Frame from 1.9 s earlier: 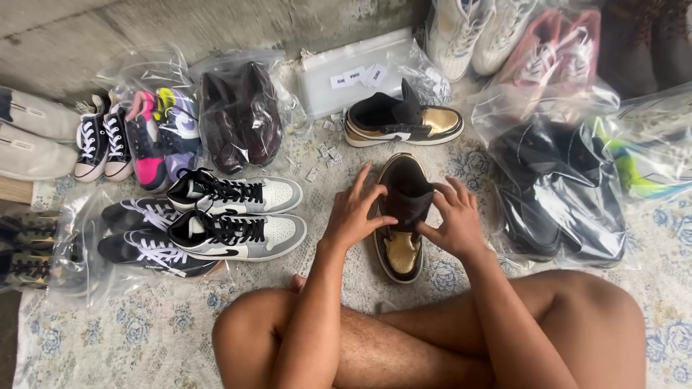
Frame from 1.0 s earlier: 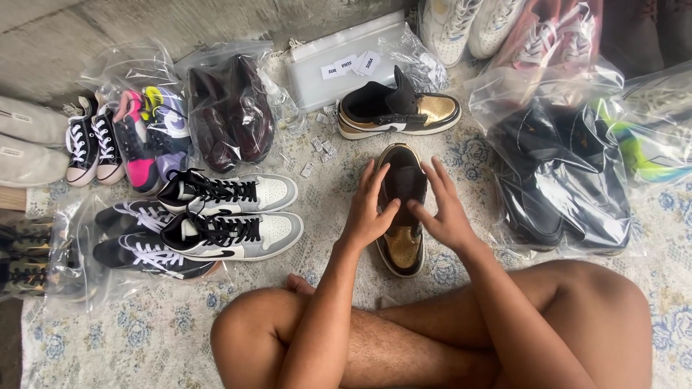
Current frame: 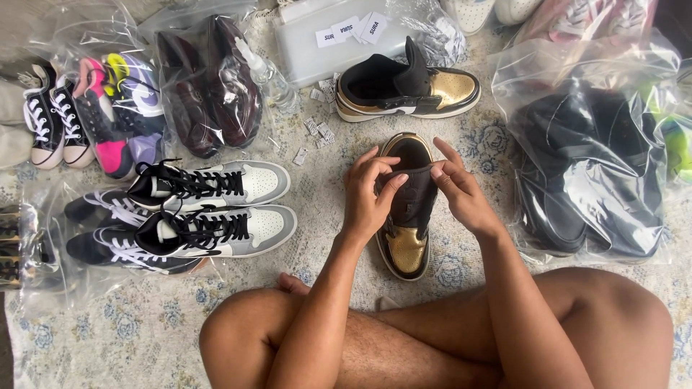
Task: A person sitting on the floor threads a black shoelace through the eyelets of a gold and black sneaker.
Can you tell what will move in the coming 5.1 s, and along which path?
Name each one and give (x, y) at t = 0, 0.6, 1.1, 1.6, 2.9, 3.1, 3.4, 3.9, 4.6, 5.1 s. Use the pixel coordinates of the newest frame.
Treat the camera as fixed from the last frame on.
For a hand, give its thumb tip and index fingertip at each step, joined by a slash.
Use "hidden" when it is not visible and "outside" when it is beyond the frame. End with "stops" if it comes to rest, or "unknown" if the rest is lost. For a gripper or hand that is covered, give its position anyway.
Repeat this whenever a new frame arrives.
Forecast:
left hand: (409, 175)/(393, 179) (406, 217)/(402, 192) (396, 269)/(403, 261) (405, 289)/(403, 250) (422, 219)/(417, 194) (405, 254)/(398, 255) (406, 185)/(364, 151) (406, 201)/(385, 160) (399, 207)/(384, 154) (396, 206)/(385, 156)
right hand: (433, 171)/(423, 177) (408, 224)/(422, 201) (446, 272)/(426, 258) (432, 273)/(425, 260) (430, 256)/(424, 250) (433, 254)/(426, 250) (424, 193)/(452, 151) (414, 190)/(429, 150) (421, 162)/(422, 146) (456, 159)/(422, 159)

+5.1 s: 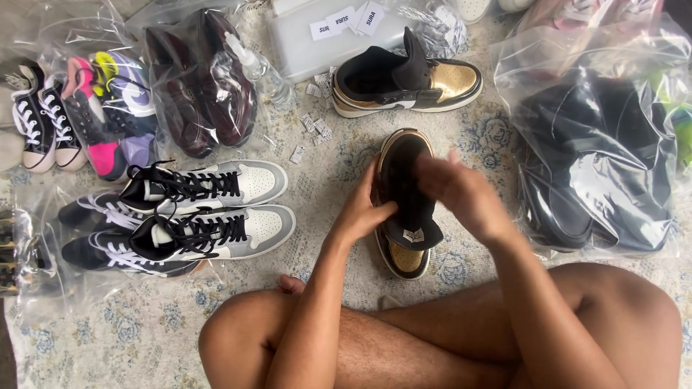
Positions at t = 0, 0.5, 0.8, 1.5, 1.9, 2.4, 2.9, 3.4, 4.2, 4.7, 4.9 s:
gold and black sneaker: (405, 203) (405, 205) (408, 205) (412, 205) (408, 218) (427, 195) (433, 182) (439, 174) (413, 201) (420, 197) (414, 196)
left hand: (394, 205)/(382, 153) (410, 203)/(389, 150) (358, 164)/(376, 144) (373, 165)/(395, 136) (322, 156)/(322, 148) (329, 160)/(292, 138) unknown
right hand: (455, 157)/(421, 157) (483, 153)/(472, 108) (467, 156)/(446, 133) (430, 184)/(428, 160) (424, 188)/(422, 164) (451, 173)/(457, 148) (465, 172)/(465, 152) (473, 167)/(471, 149) (443, 184)/(448, 151) (448, 183)/(455, 141) (444, 183)/(450, 143)

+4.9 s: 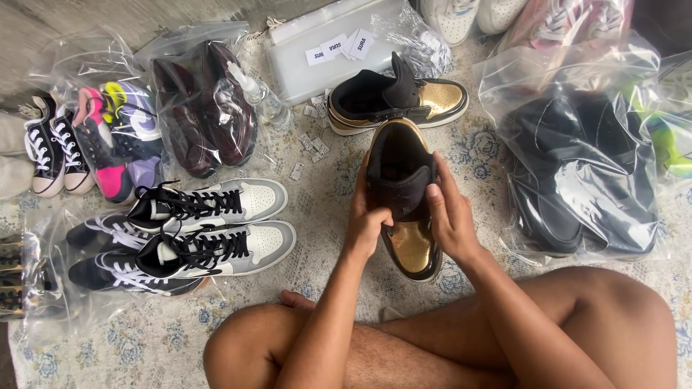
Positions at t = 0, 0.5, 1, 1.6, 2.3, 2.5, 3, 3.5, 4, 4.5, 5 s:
gold and black sneaker: (403, 201) (401, 204) (400, 206) (406, 216) (406, 223) (407, 221) (407, 219) (406, 228) (403, 219) (401, 211) (401, 213)
left hand: (391, 220)/(368, 153) (391, 218)/(363, 163) (384, 201)/(368, 173) (404, 233)/(373, 183) (404, 238)/(379, 215) (395, 237)/(377, 212) (424, 258)/(379, 207) (431, 263)/(377, 197) (417, 262)/(423, 243) (417, 264)/(425, 248) (417, 265)/(423, 251)
right hand: (431, 188)/(434, 151) (409, 192)/(426, 156) (418, 192)/(425, 162) (416, 203)/(423, 176) (423, 236)/(435, 208) (434, 233)/(431, 208) (416, 194)/(416, 164) (410, 225)/(412, 214) (425, 249)/(418, 239) (404, 190)/(411, 187) (404, 189)/(409, 193)

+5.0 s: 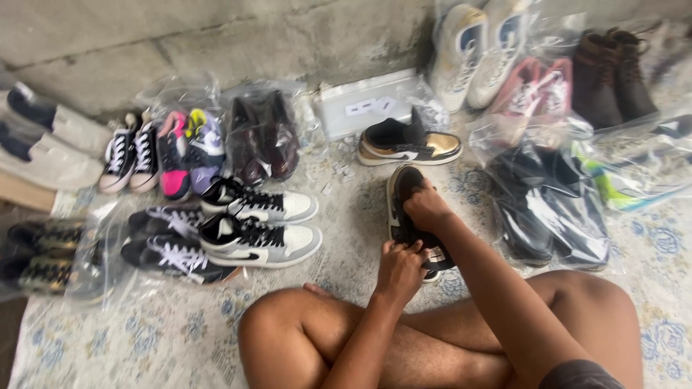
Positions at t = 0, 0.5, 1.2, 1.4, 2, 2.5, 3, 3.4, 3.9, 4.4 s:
gold and black sneaker: (410, 221) (413, 216) (419, 220) (417, 217) (417, 215) (417, 212) (414, 206) (423, 210) (415, 225) (401, 189)
black shoelace: hidden (440, 142) (491, 191) (471, 207) (452, 163) stops
left hand: (423, 265)/(428, 253) (422, 261)/(428, 245) (423, 229)/(408, 210) (415, 221)/(403, 199) (417, 210)/(395, 200) (409, 216)/(397, 203) (419, 197)/(388, 180) (431, 215)/(420, 181) (384, 184)/(381, 197) (405, 180)/(365, 165)
right hand: (412, 208)/(415, 211) (444, 142)/(448, 134) (489, 193)/(490, 187) (458, 236)/(463, 200) (436, 212)/(439, 197) (440, 212)/(439, 197) (428, 218)/(437, 178) (424, 201)/(442, 184) (427, 204)/(424, 201) (455, 190)/(413, 201)

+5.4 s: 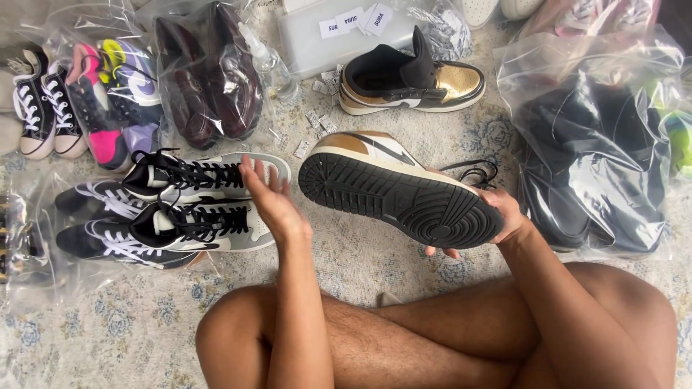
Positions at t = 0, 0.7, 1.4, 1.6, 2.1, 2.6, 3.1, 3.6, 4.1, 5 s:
gold and black sneaker: (398, 191) (356, 162) (425, 202) (415, 201) (408, 240) (430, 202) (440, 166) (427, 212) (388, 184) (392, 191)
black shoelace: (476, 174) (476, 174) (476, 174) (476, 174) (476, 174) (476, 174) (476, 174) (476, 174) (476, 174) (460, 204)
left hand: (242, 167)/(242, 155) (340, 168)/(345, 159) (409, 205)/(428, 163) (441, 211)/(426, 168) (416, 275)/(429, 214) (396, 249)/(394, 190) (379, 195)/(369, 152) (407, 265)/(403, 195) (423, 195)/(366, 151) (425, 200)/(367, 167)
right hand: (481, 201)/(422, 168) (400, 219)/(381, 191) (504, 149)/(501, 91) (496, 167)/(476, 122) (476, 263)/(439, 191) (479, 217)/(470, 163) (508, 173)/(501, 145) (481, 234)/(457, 167) (417, 189)/(423, 136) (446, 206)/(452, 177)

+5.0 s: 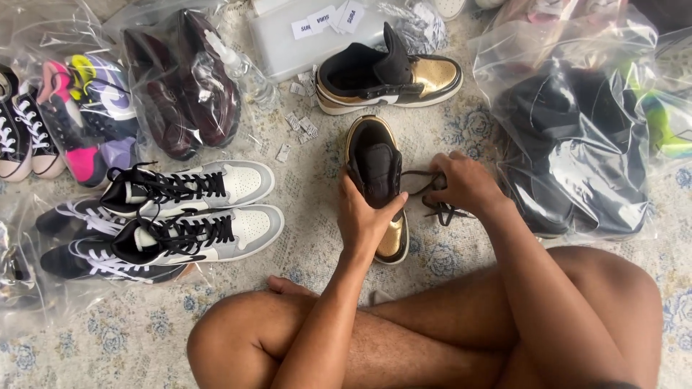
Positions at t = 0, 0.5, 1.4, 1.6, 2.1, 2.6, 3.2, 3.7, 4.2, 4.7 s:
black shoelace: (441, 199) (441, 202) (424, 247) (428, 267) (374, 287) (329, 248) (282, 246) (333, 194) (261, 253) (345, 194)
left hand: (407, 196)/(349, 166) (407, 189)/(391, 149) (376, 214)/(376, 202) (374, 227)/(372, 239) (216, 256)/(229, 284) (165, 213)/(173, 229) (392, 217)/(392, 197) (308, 185)/(313, 172) (365, 195)/(372, 183) (328, 181)/(333, 170)
right hand: (431, 200)/(435, 171) (433, 196)/(422, 182) (440, 209)/(431, 202) (440, 216)/(432, 210) (499, 194)/(492, 173) (511, 177)/(506, 154) (391, 213)/(390, 198) (429, 206)/(419, 192) (377, 214)/(370, 195) (405, 209)/(404, 217)

